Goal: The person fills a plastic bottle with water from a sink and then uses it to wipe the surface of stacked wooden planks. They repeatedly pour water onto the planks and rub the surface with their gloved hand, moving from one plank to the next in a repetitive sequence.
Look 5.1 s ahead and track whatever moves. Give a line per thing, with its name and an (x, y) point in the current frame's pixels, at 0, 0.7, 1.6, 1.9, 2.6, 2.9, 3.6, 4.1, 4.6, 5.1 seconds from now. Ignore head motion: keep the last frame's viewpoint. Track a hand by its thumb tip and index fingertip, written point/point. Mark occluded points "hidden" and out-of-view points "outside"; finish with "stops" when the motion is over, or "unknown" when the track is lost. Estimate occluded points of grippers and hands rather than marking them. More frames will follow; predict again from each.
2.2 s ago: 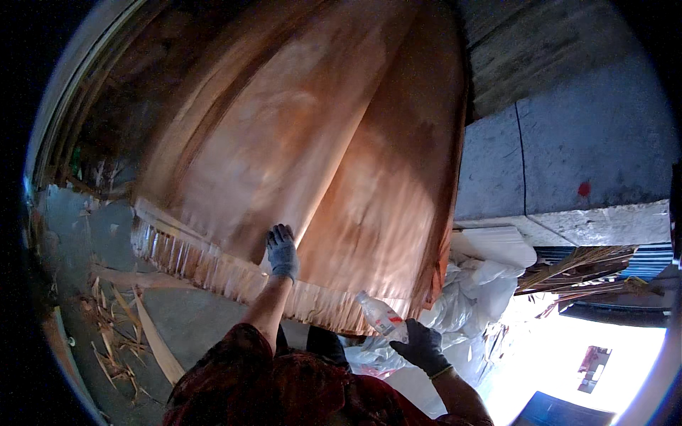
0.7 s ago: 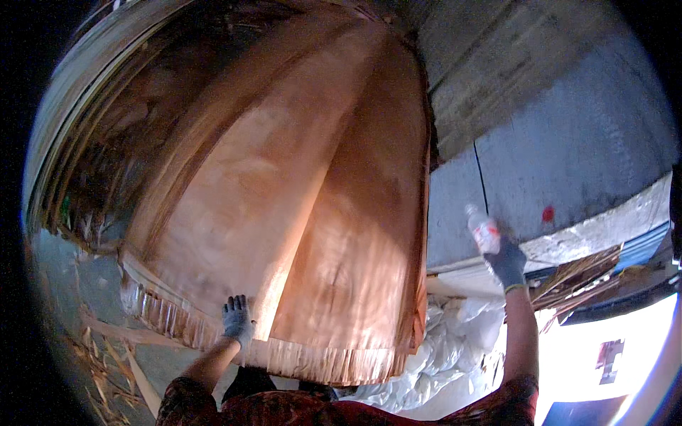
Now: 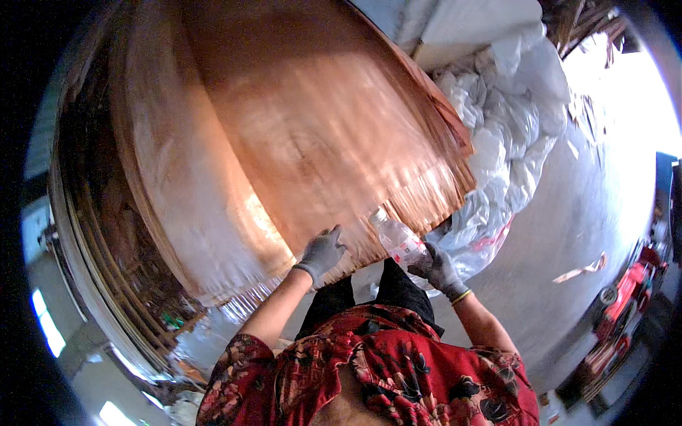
clear plastic bottle with red label: (400, 241) (455, 242) (367, 218) (289, 197) (303, 210) (309, 206) (388, 222) (377, 258) (335, 258) hidden
thin reddish wood veneer sheets: (314, 128) (344, 119) (232, 141) (203, 153) (236, 141) (255, 150) (218, 163) (93, 283) (101, 336) (129, 265)
left hand: (344, 248)/(338, 225) (396, 192)/(395, 162) (283, 225)/(285, 228) (243, 221)/(239, 207) (250, 183)/(228, 169) (264, 186)/(262, 185) (256, 189)/(262, 192) (161, 296)/(168, 293) (175, 316)/(179, 318) (204, 273)/(207, 275)
right hand: (411, 267)/(418, 249) (456, 260)/(458, 247) (374, 239)/(377, 216) (299, 226)/(303, 203) (313, 230)/(322, 208) (325, 228)/(332, 206) (394, 248)/(395, 219) (398, 302)/(376, 253) (345, 290)/(342, 261) unknown

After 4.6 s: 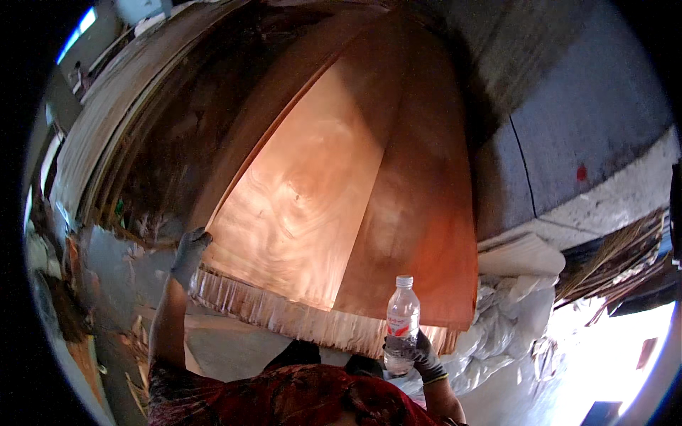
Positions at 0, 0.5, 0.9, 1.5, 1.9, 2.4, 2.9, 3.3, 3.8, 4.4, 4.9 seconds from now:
clear plastic bottle with red label: (402, 324) (534, 135) (474, 185) (531, 244) (481, 214) (547, 111) (565, 107) (553, 150) (444, 281) (421, 322) (436, 378)
thin reddish wood veneer sheets: (298, 186) (272, 175) (275, 165) stops
left hand: (207, 238)/(207, 242) (230, 238)/(227, 241) (206, 268)/(206, 268) (234, 338)/(229, 339) (243, 339)/(239, 340) (248, 354)/(244, 357) (247, 357)/(244, 360) (246, 346)/(243, 349) (271, 331)/(268, 329) (313, 325)/(312, 319) (411, 327)/(428, 302)
right hand: (398, 345)/(396, 330) (530, 151)/(546, 139) (479, 207)/(491, 187) (525, 261)/(543, 247) (489, 237)/(503, 226) (546, 123)/(559, 117) (562, 120)/(576, 116) (551, 167)/(566, 154) (460, 300)/(471, 281) (416, 342)/(426, 335) (429, 390)/(430, 383)

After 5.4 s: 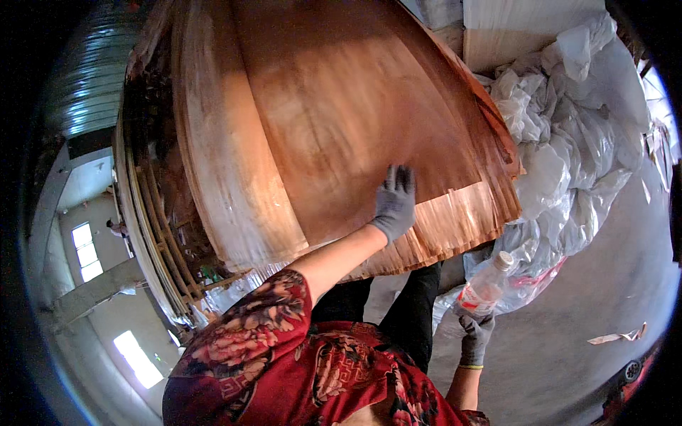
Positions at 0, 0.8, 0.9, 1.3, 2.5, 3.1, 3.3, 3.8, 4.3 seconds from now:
clear plastic bottle with red label: (483, 289) (381, 256) (336, 255) (282, 234) (296, 284) outside outside hidden (293, 207)
cracked reddish wood veneer sheets: (346, 122) (216, 159) (196, 181) (215, 185) (231, 150) stops
left hand: (407, 199)/(409, 171) (213, 239)/(220, 240) (206, 260)/(210, 257) (238, 261)/(239, 255) (292, 272)/(292, 263) (290, 269)/(300, 263) (296, 283)/(301, 278) (319, 314)/(323, 310) (324, 305)/(329, 300)
right hand: (465, 317)/(478, 297) (377, 300)/(391, 273) (339, 295)/(346, 271) (287, 267)/(295, 224) (300, 318)/(303, 266) outside unknown

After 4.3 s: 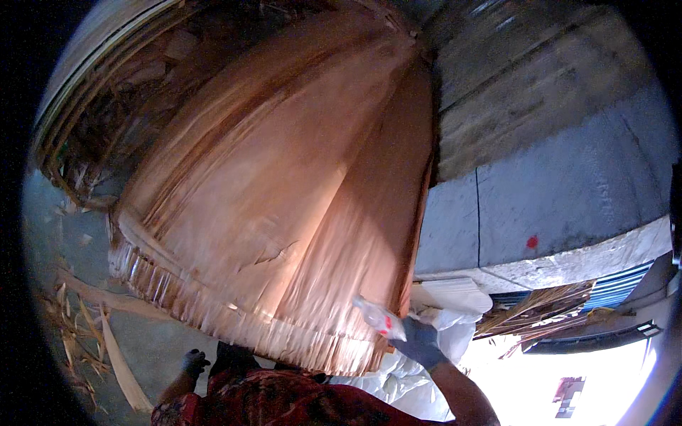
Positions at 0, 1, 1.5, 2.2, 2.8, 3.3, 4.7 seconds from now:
clear plastic bottle with red label: (382, 321) (536, 178) (363, 323) (379, 367) (361, 351) (363, 343) (355, 356)
thin reddish wood veneer sheet: (362, 224) (362, 224) (362, 224) (362, 224) (362, 224) (362, 224) (382, 284)
left hand: (203, 354)/(200, 349) (199, 354)/(196, 347) (194, 352)/(191, 347) (285, 347)/(286, 330) (318, 340)/(335, 321) (352, 314)/(339, 287) (371, 300)/(365, 301)
right hand: (393, 341)/(404, 326) (536, 193)/(549, 186) (378, 341)/(389, 324) (371, 378)/(377, 372) (357, 358)/(356, 350) (359, 350)/(358, 342) (354, 366)/(352, 354)

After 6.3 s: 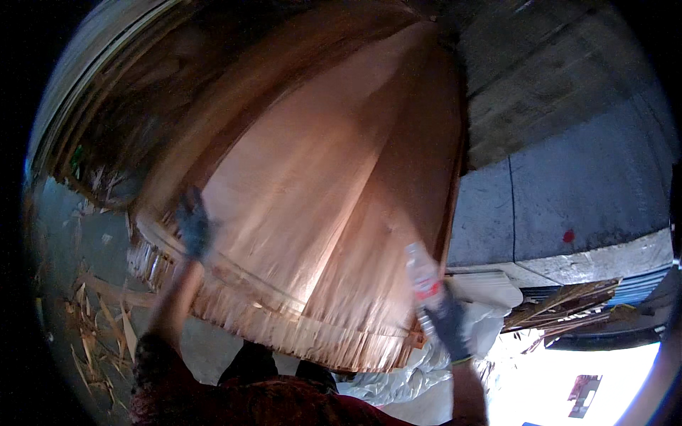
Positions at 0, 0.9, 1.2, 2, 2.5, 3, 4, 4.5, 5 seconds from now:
clear plastic bottle with red label: (424, 282) (392, 234) (526, 165) (458, 268) (385, 340) (382, 329) (346, 338) (361, 364) (393, 328)
thin reddish wood veneer sheet: (389, 218) (389, 218) (389, 218) (389, 218) (389, 218) (389, 218) (419, 272) (354, 216) (305, 185)
left hand: (227, 230)/(209, 198) (312, 314)/(311, 298) (267, 332)/(266, 318) (266, 343)/(266, 331) (299, 357)/(296, 345) (317, 347)/(313, 335) (357, 272)/(352, 265) (232, 220)/(228, 206) (201, 206)/(200, 198)
right hand: (427, 308)/(446, 282) (397, 259)/(406, 240) (521, 175)/(530, 173) (447, 293)/(444, 288) (378, 349)/(382, 341) (376, 336)/(378, 330) (351, 355)/(360, 342) (361, 381)/(362, 363) (397, 354)/(410, 323)

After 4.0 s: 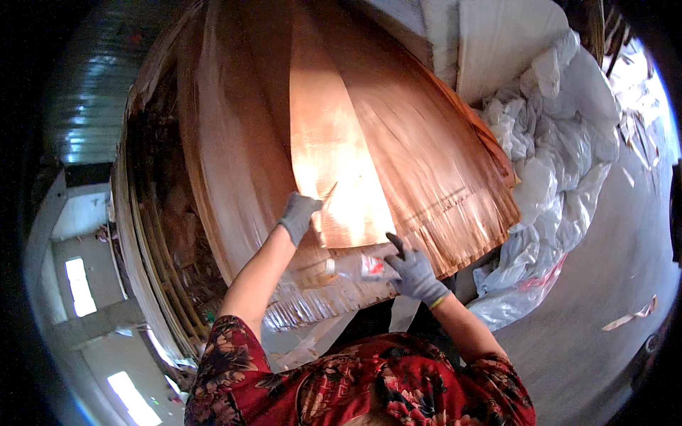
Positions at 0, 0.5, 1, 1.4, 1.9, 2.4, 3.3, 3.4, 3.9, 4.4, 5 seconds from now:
clear plastic bottle with red label: (365, 267) (405, 284) (353, 240) outside (327, 265) (336, 251) (467, 99) (440, 217) (321, 245) hidden hidden
thin reddish wood veneer sheet: (332, 149) (219, 204) (210, 215) (187, 244) stops
left hand: (321, 200)/(317, 197) (231, 263)/(226, 257) (239, 264)/(237, 260) (246, 270)/(224, 273) (315, 252)/(324, 239) (306, 258)/(318, 241) (357, 348)/(358, 343) (352, 346)/(354, 341) (347, 344)/(348, 339) (352, 352)/(357, 347) (364, 350)/(364, 345)
right hand: (394, 278)/(389, 259) (409, 308)/(413, 279) (369, 273)/(367, 217) outside (336, 302)/(338, 248) (341, 274)/(352, 237) (502, 129)/(456, 54) (496, 248)/(457, 182) (374, 272)/(299, 212) unknown

